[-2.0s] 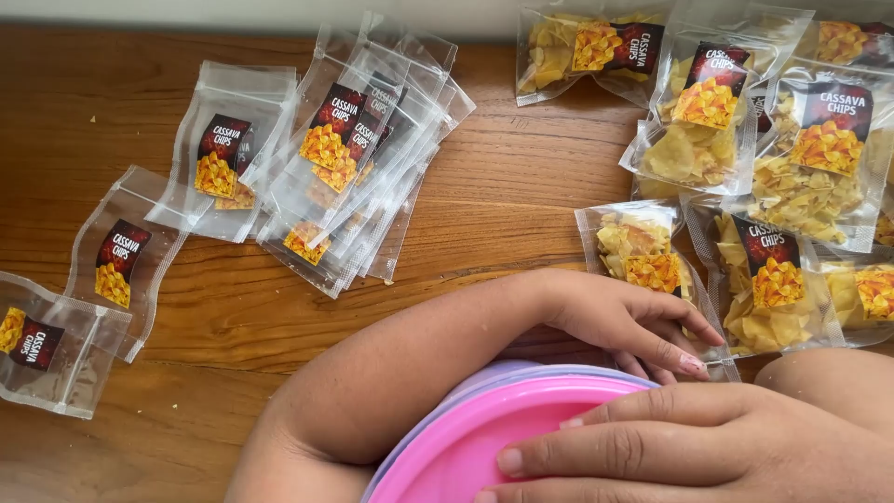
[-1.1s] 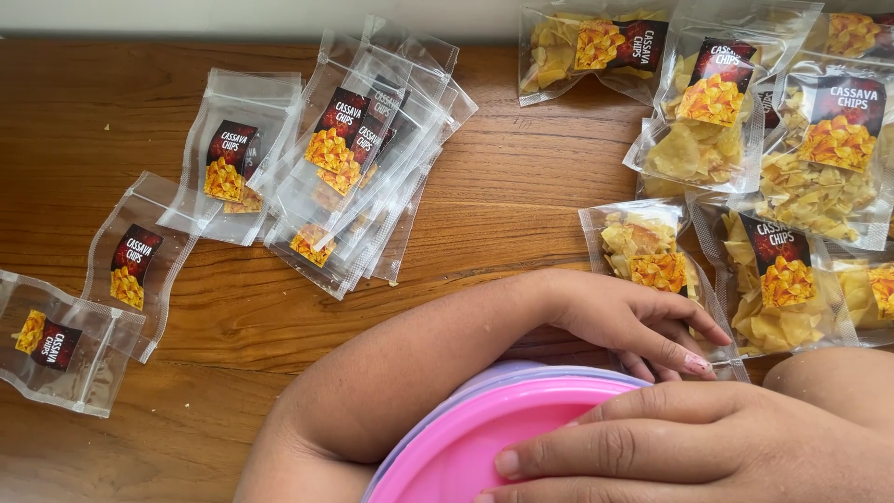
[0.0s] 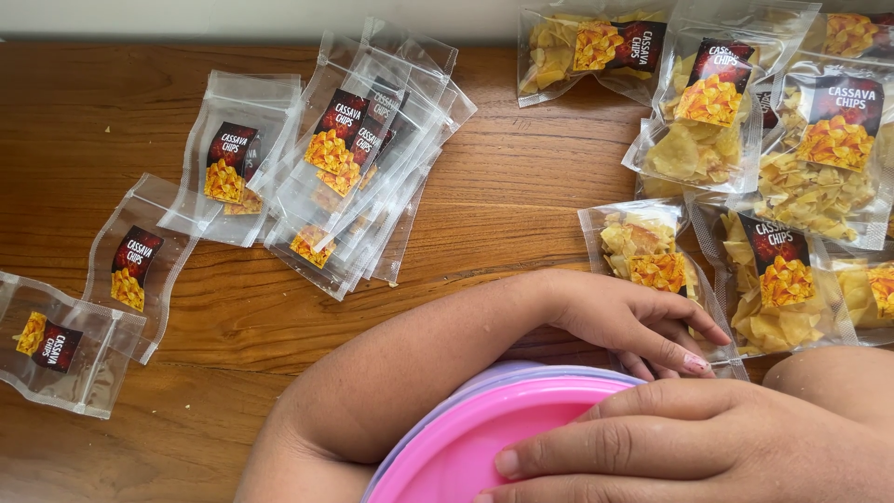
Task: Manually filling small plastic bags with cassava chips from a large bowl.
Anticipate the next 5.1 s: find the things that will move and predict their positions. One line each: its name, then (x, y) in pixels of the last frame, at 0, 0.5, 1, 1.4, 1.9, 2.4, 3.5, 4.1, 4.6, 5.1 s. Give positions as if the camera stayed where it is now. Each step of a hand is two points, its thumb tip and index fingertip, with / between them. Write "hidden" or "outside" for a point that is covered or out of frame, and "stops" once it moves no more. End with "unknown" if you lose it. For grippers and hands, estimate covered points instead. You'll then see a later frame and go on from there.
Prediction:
pink plastic lid: (517, 454) (518, 458) (592, 489) (684, 459) (639, 413) (623, 422) outside outside outside outside
left hand: (698, 368)/(731, 352) (691, 362)/(730, 349) (682, 337)/(729, 299) (630, 140)/(706, 146) outside outside/(798, 453) (693, 483)/(760, 298) (671, 470)/(745, 305) (610, 421)/(689, 279) (611, 408)/(672, 273)
right hand: (630, 479)/(527, 464) outside/(530, 475) outside (806, 489)/(765, 348) outside/(752, 369) outside outside unknown

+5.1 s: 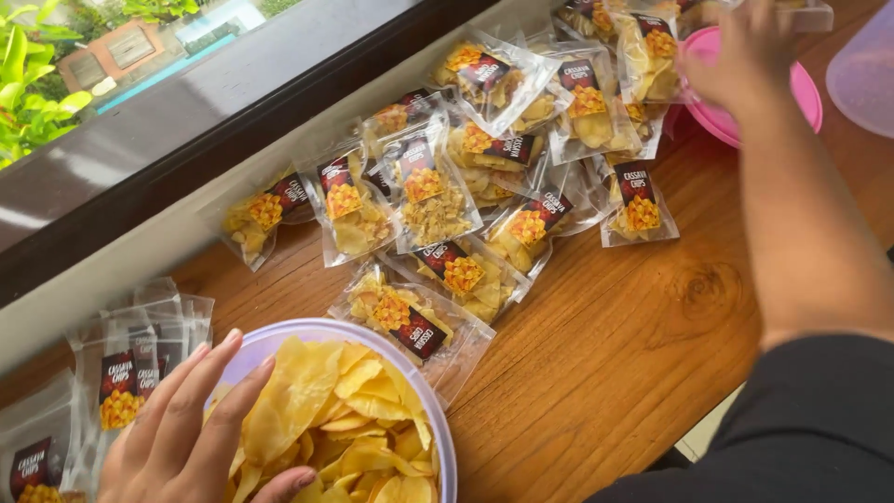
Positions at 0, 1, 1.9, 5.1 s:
filled bag of cassava chips: (263, 214) (263, 214) (346, 176) (355, 170)
filled bag of cassava chips: (346, 204) (346, 204) (420, 139) (434, 147)
left hand: (313, 459)/(264, 363) outside/(202, 461) outside/(194, 448) outside

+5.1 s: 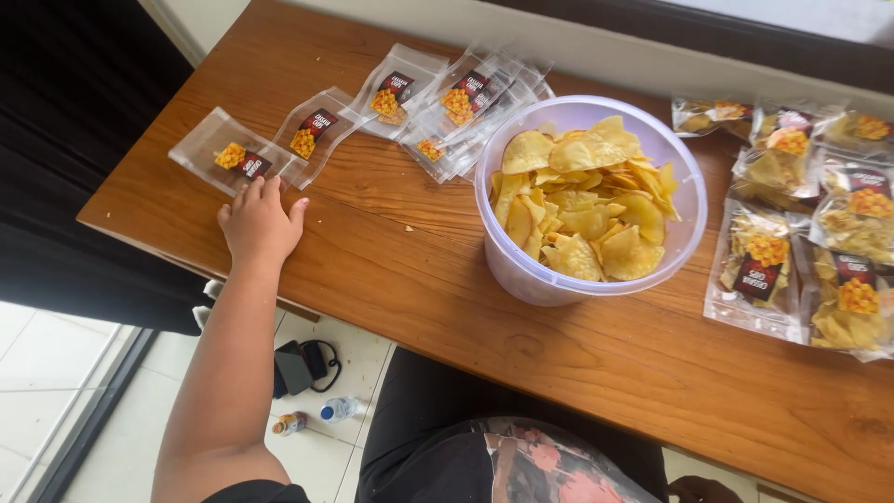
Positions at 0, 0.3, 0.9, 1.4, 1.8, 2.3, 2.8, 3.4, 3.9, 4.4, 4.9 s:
empty clear labeled zip bag: (230, 154) (242, 192) (325, 221) (350, 211) (384, 184) (401, 137) (699, 5) (633, 1) outside outside (651, 67)
left hand: (298, 206)/(274, 180) (296, 228)/(284, 219) (351, 277)/(347, 260) (368, 266)/(366, 259) (381, 231)/(384, 229) (420, 169)/(425, 167) (633, 65)/(640, 51) (636, 79)/(635, 79) (656, 97)/(617, 80) (637, 67)/(611, 96) (670, 147)/(678, 55)

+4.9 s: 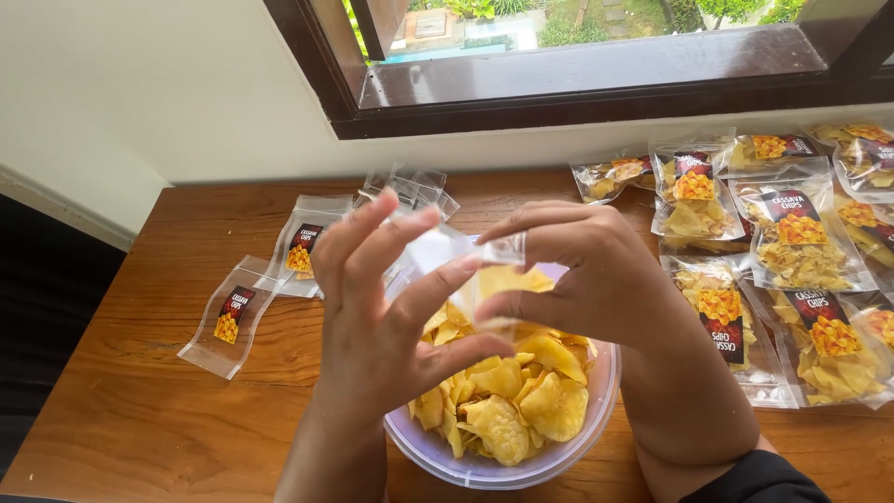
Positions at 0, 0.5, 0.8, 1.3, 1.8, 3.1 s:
empty clear labeled zip bag: (468, 265) (502, 267) (523, 260) (513, 232) (425, 259) (427, 241)
left hand: (515, 351)/(481, 263) (504, 315)/(484, 237) (452, 286)/(372, 201) (456, 299)/(299, 215) (473, 277)/(399, 199) (481, 264)/(411, 189)
right hand: (481, 320)/(491, 266) (498, 286)/(479, 271) (594, 293)/(599, 228) (577, 277)/(578, 208) (528, 265)/(506, 250) (598, 214)/(659, 130)

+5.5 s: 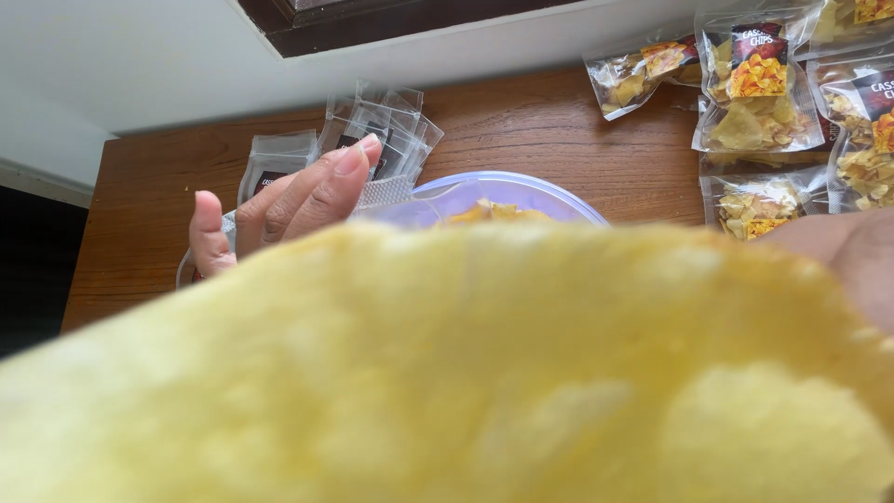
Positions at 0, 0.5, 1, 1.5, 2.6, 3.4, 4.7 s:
empty clear labeled zip bag: (391, 207) (390, 211) (370, 211) (372, 248) (349, 265) stops
large cassava chip: hidden hidden (538, 257) (603, 172) (494, 237) (484, 231) (461, 219)
left hand: (381, 222)/(348, 158) (381, 203)/(366, 154) (454, 258)/(350, 161) (475, 281)/(344, 171) (475, 297)/(355, 174) (448, 272)/(380, 181) (444, 267)/(373, 170)

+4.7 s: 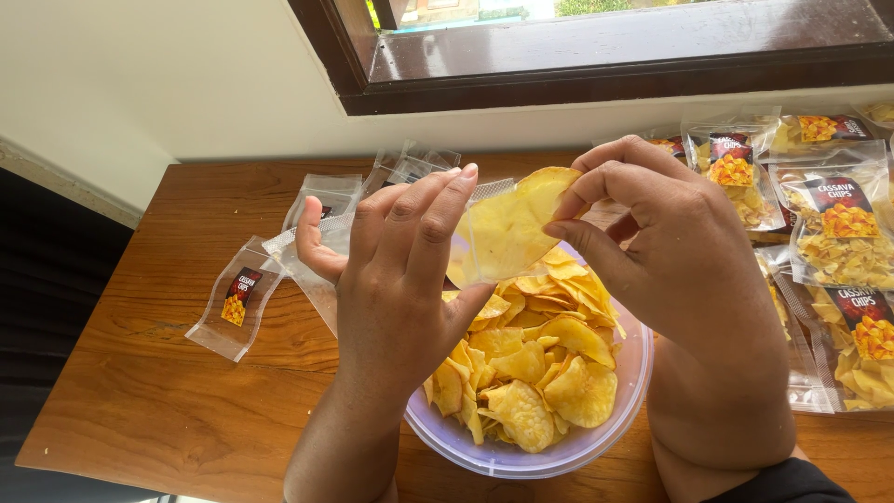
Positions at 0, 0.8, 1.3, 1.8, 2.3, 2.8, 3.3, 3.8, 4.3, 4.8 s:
large cassava chip: (514, 228) (501, 236) (499, 235) (502, 242) (498, 245) (498, 240) (492, 242) (505, 235) (515, 238) (515, 242)
left hand: (492, 267)/(468, 181) (506, 270)/(473, 179) (514, 264)/(473, 177) (512, 267)/(480, 179) (507, 280)/(482, 179) (516, 271)/(477, 175) (522, 271)/(477, 178) (524, 272)/(465, 171) stops
right hand: (559, 223)/(562, 224) (520, 238)/(532, 242) (525, 254)/(531, 236) (531, 252)/(546, 249) (526, 248)/(546, 250) (522, 253)/(526, 241) (517, 249)/(532, 247) (540, 235)/(510, 192) (527, 234)/(534, 196) (524, 229)/(534, 212)

